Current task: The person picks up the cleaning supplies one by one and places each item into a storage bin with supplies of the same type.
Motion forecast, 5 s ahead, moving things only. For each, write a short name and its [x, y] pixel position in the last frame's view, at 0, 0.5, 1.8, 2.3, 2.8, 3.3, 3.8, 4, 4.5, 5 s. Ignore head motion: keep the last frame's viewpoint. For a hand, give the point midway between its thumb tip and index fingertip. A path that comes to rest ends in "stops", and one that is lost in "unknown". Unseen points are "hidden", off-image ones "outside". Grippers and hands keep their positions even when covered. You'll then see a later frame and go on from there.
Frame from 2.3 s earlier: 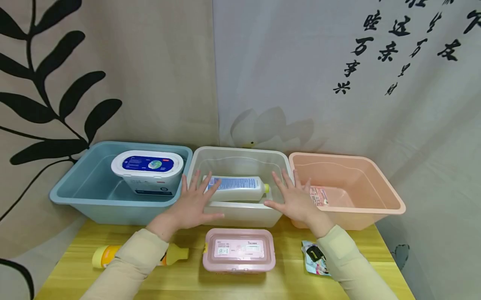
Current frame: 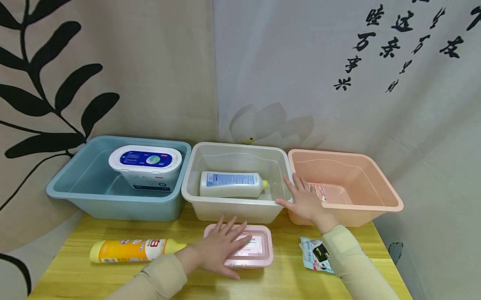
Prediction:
pink plastic box: [238, 246] [238, 245] [236, 248] [227, 241] [214, 230] [196, 219] [173, 210] [161, 204] [143, 183] [133, 170]
left hand: [242, 255] [241, 254] [236, 258] [227, 251] [214, 241] [197, 229] [176, 222] [166, 215] [149, 192] [140, 179]

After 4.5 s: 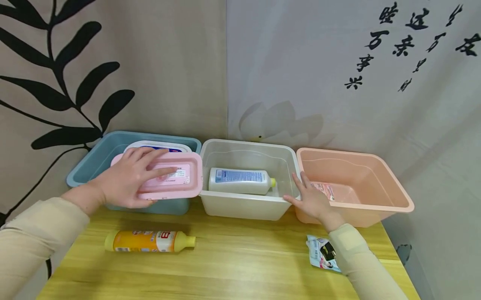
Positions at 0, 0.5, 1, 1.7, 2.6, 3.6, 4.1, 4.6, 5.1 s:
pink plastic box: [156, 176] [147, 164] [149, 163] [145, 163] [147, 169] [147, 173] [147, 175] stops
left hand: [162, 184] [153, 172] [155, 171] [152, 167] [152, 174] [152, 177] unknown

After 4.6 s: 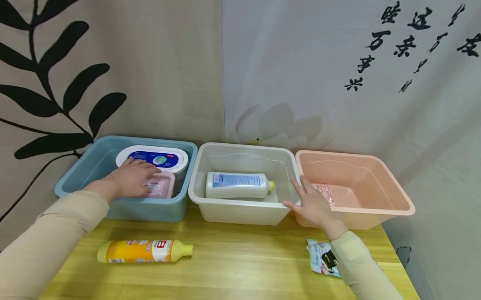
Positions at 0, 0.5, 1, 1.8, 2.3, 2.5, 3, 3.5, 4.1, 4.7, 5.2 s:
yellow-orange detergent bottle: [145, 251] [145, 251] [145, 251] [145, 251] [145, 251] [145, 251] [146, 251] [153, 252] [172, 247] [187, 230] [201, 209]
left hand: [153, 180] [149, 182] [140, 200] [131, 246] [120, 250] [120, 250] [124, 251] [132, 254] [147, 250] [156, 232] [167, 209]

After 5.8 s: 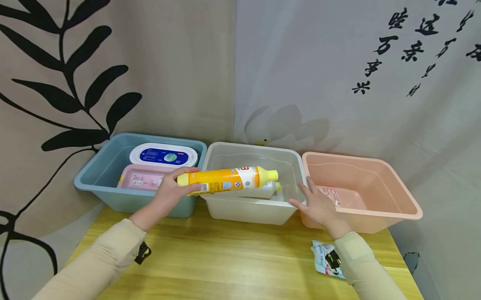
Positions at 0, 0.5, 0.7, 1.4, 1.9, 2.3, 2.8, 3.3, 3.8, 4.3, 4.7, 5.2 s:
yellow-orange detergent bottle: [228, 179] [237, 168] [241, 166] [248, 161] [249, 164] [249, 165] [248, 164] [244, 166] [243, 168] [244, 168] stops
left hand: [196, 176] [209, 162] [213, 160] [230, 152] [235, 154] [235, 155] [234, 160] [230, 162] [226, 167] stops

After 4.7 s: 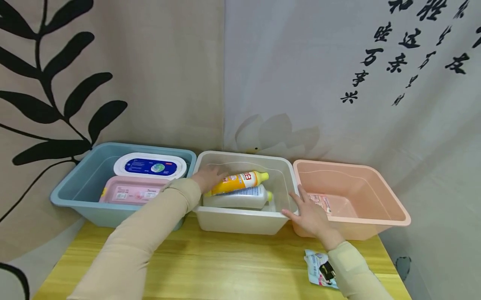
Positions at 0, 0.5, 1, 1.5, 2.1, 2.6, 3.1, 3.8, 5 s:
left hand: [217, 178] [218, 180] [215, 178] [211, 178] [205, 177] [199, 180] unknown
right hand: [282, 201] [282, 201] [282, 201] [282, 201] [282, 201] [282, 200] [282, 201] [282, 201] [296, 205]

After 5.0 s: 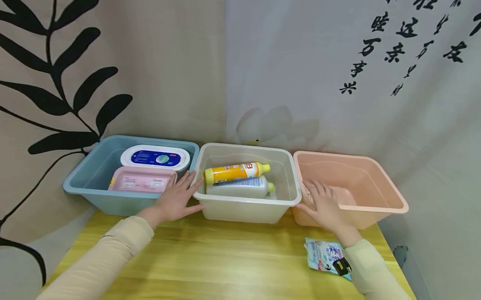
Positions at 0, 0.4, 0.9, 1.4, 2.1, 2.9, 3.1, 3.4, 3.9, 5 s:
light blue refill pouch: [331, 258] [331, 258] [331, 258] [331, 256] [331, 256] [329, 262] [329, 262] [332, 260] [335, 258] [351, 247]
right hand: [295, 193] [307, 215] [311, 242] [309, 256] [310, 258] [310, 257] [312, 255] [315, 253] [316, 251] [330, 240]

